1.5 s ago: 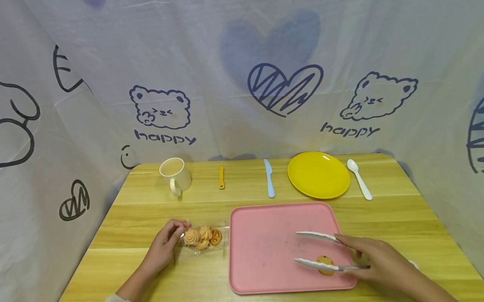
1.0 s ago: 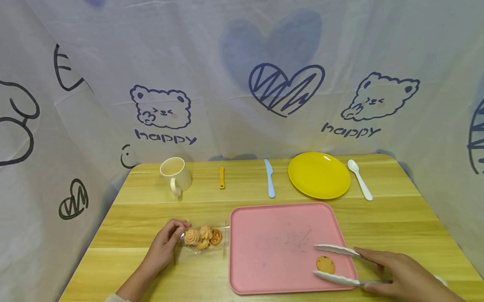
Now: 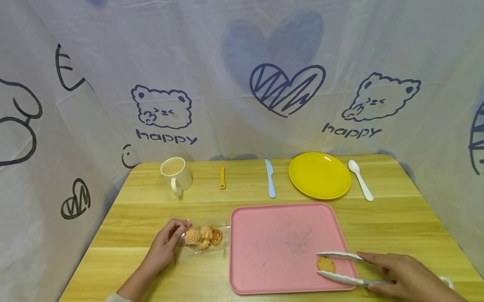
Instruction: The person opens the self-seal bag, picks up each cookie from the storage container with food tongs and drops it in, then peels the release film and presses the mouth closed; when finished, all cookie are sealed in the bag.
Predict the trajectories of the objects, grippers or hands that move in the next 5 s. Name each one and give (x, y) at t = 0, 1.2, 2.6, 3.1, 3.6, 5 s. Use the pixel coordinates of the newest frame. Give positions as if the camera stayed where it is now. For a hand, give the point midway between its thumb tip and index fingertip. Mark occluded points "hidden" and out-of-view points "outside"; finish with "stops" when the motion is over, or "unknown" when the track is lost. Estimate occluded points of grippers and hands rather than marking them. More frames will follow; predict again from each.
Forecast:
metal tongs with white tips: (355, 269) (325, 241) (245, 227) (240, 226) (242, 227) (224, 229)
flat round cookie: (326, 265) (296, 240) (217, 230) (212, 231) (215, 230) (200, 232)
right hand: (353, 264) (321, 237) (242, 223) (236, 223) (238, 223) (222, 226)

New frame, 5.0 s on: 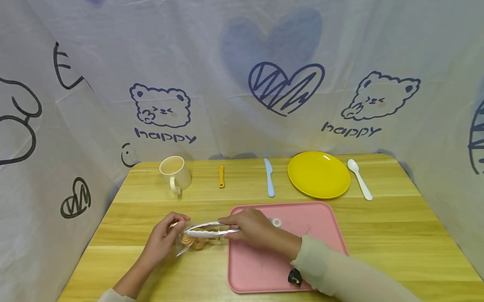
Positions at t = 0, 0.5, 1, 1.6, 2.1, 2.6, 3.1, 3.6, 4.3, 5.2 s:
metal tongs with white tips: (223, 228) (225, 227) (226, 228) (226, 228) (226, 229) (222, 229) (221, 230) (225, 231) (237, 232) (295, 229)
flat round cookie: (198, 231) (200, 227) (202, 230) (202, 230) (202, 231) (201, 230) (204, 234) (203, 245) stops
left hand: (187, 218) (183, 215) (193, 225) (195, 229) (190, 224) (192, 225) (192, 227) (190, 227) (191, 224) (193, 223)
right hand: (220, 225) (221, 223) (223, 225) (223, 225) (223, 225) (216, 225) (216, 225) (222, 226) (232, 227) (292, 225)

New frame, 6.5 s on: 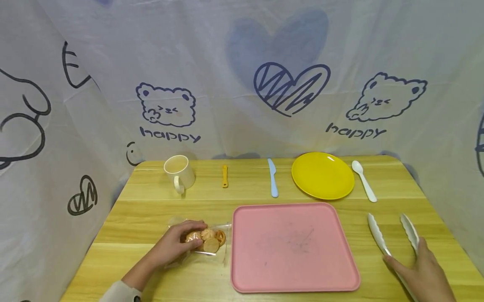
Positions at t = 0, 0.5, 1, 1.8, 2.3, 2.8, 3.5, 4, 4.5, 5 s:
left hand: (206, 229) (204, 228) (201, 227) (221, 213) (219, 212) (217, 212) stops
right hand: (393, 239) (396, 239) (349, 221) (227, 208) (222, 212) (219, 213) (215, 212) (217, 212) stops

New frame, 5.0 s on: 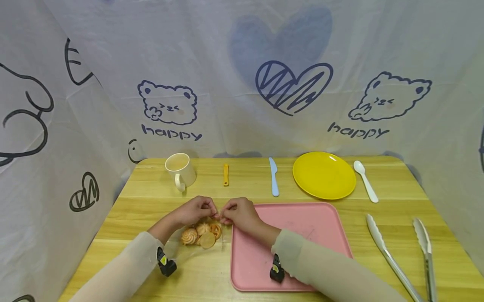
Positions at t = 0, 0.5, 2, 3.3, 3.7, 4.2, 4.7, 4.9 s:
thin clear release film strip: (223, 233) (224, 234) (230, 261) (389, 271) (380, 258) (376, 253) (374, 251) (373, 251)
right hand: (221, 210) (222, 215) (248, 263) (371, 235) (362, 233) (362, 232) (355, 227) (322, 225)

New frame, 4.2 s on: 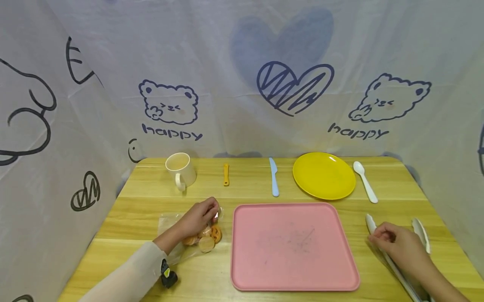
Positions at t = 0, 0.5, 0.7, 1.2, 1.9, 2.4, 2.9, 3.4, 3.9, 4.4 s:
flat round cookie: (206, 244) (206, 244) (206, 244) (206, 244) (206, 244) (210, 232) (218, 224) (219, 217) (216, 223) (216, 221)
clear self-seal bag of cookies: (197, 237) (197, 237) (198, 237) (198, 236) (198, 237) (202, 232) (211, 219) stops
left hand: (218, 207) (218, 206) (218, 206) (217, 206) (216, 206) (207, 196) (192, 184) (180, 189) (179, 193) (176, 193)
right hand: (362, 233) (354, 228) (322, 225) (239, 235) (214, 246) (217, 232) (224, 208) (232, 188) (225, 199) (225, 196)

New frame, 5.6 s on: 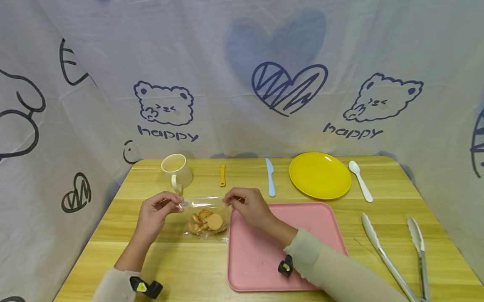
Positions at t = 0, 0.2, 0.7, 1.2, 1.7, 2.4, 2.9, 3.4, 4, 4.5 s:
flat round cookie: (215, 221) (215, 222) (215, 222) (215, 223) (215, 223) (215, 223) (215, 224) (209, 237) (210, 265) (211, 253)
clear self-seal bag of cookies: (206, 218) (206, 218) (206, 219) (206, 219) (206, 221) (206, 221) (205, 222) (200, 232) (199, 252) (201, 243)
left hand: (181, 199) (181, 196) (185, 197) (196, 199) (205, 202) (193, 204) (185, 207) (179, 212) (183, 219) (187, 208)
right hand: (226, 197) (226, 198) (225, 200) (206, 200) (205, 202) (218, 202) (223, 204) (221, 215) (221, 218) (224, 208)

